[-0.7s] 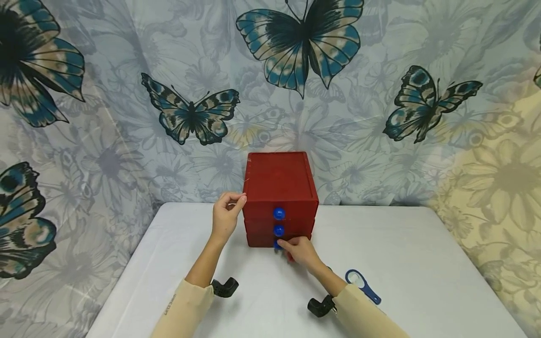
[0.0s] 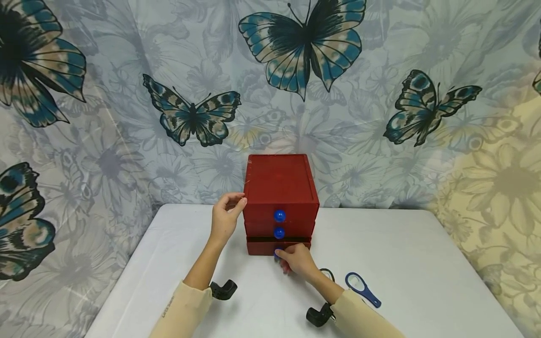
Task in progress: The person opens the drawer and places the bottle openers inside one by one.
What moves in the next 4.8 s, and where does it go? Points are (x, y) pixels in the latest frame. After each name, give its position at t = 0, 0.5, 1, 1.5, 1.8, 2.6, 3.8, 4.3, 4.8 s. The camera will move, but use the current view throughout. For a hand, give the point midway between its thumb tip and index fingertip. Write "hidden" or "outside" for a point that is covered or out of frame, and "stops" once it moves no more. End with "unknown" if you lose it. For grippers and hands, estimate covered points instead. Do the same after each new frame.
red bottom drawer with blue knob: (277, 246) (279, 262) (279, 268) stops
blue bottle opener: (363, 289) (363, 289) (363, 289) (363, 289) (363, 289) (363, 289) (358, 286) (357, 280) (341, 264)
right hand: (286, 259) (285, 289) (284, 301) (285, 303) (295, 309) (366, 277) (373, 294) (370, 290) (354, 273)

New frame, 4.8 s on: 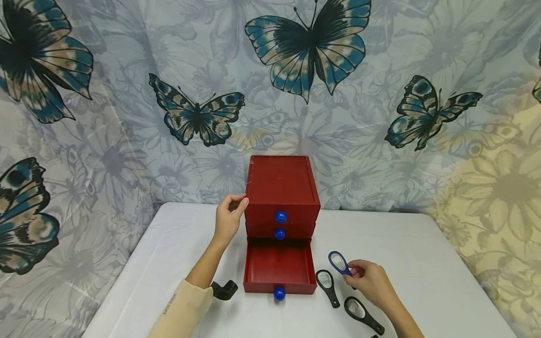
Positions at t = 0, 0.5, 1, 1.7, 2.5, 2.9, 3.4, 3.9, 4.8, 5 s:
blue bottle opener: (341, 266) (310, 249) (286, 252) (269, 254) (262, 265) stops
right hand: (354, 275) (323, 258) (298, 261) (280, 263) (270, 272) (272, 264) (292, 261) (327, 261) (333, 285) (333, 286)

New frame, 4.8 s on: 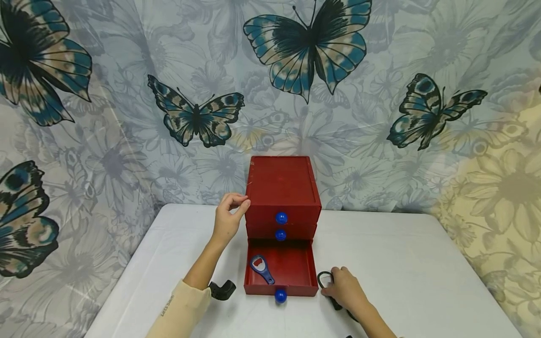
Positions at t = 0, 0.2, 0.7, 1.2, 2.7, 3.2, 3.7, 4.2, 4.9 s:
dark gray bottle opener: (328, 286) (328, 287) (328, 286) (329, 286) (328, 270) (315, 264) (290, 261) (281, 261) (280, 267)
right hand: (334, 287) (335, 288) (341, 294) (341, 296) (341, 281) (328, 275) (303, 271) (293, 271) (290, 273)

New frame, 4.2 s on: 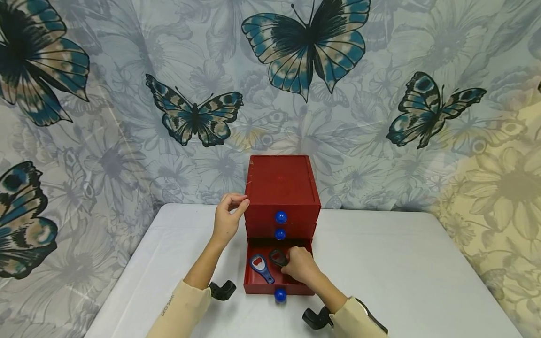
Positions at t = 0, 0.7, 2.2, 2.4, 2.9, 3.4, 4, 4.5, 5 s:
black bottle opener: (369, 315) (369, 315) (369, 315) (369, 315) (369, 315) (363, 315) (363, 313) (361, 308) (348, 282)
right hand: (292, 270) (289, 272) (347, 281) (357, 291) (375, 313) (377, 323) (378, 325) (375, 318) (362, 291)

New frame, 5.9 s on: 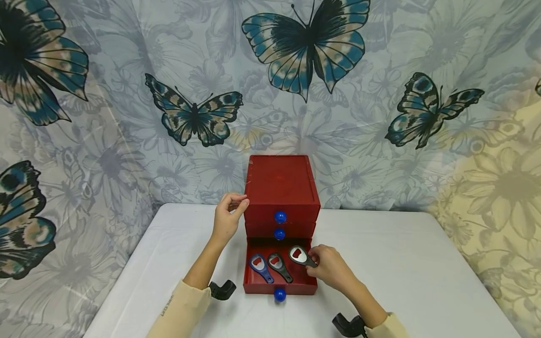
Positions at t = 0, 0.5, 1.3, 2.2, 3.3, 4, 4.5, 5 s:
red bottom drawer with blue knob: (280, 270) (280, 270) (280, 270) (280, 270) (280, 270) (281, 270) (280, 266) (279, 255)
black bottle opener: (303, 257) (292, 254) (289, 252) (297, 257) stops
right hand: (316, 266) (303, 260) (298, 263) (296, 260) (288, 309) (285, 301) (283, 295) (283, 270)

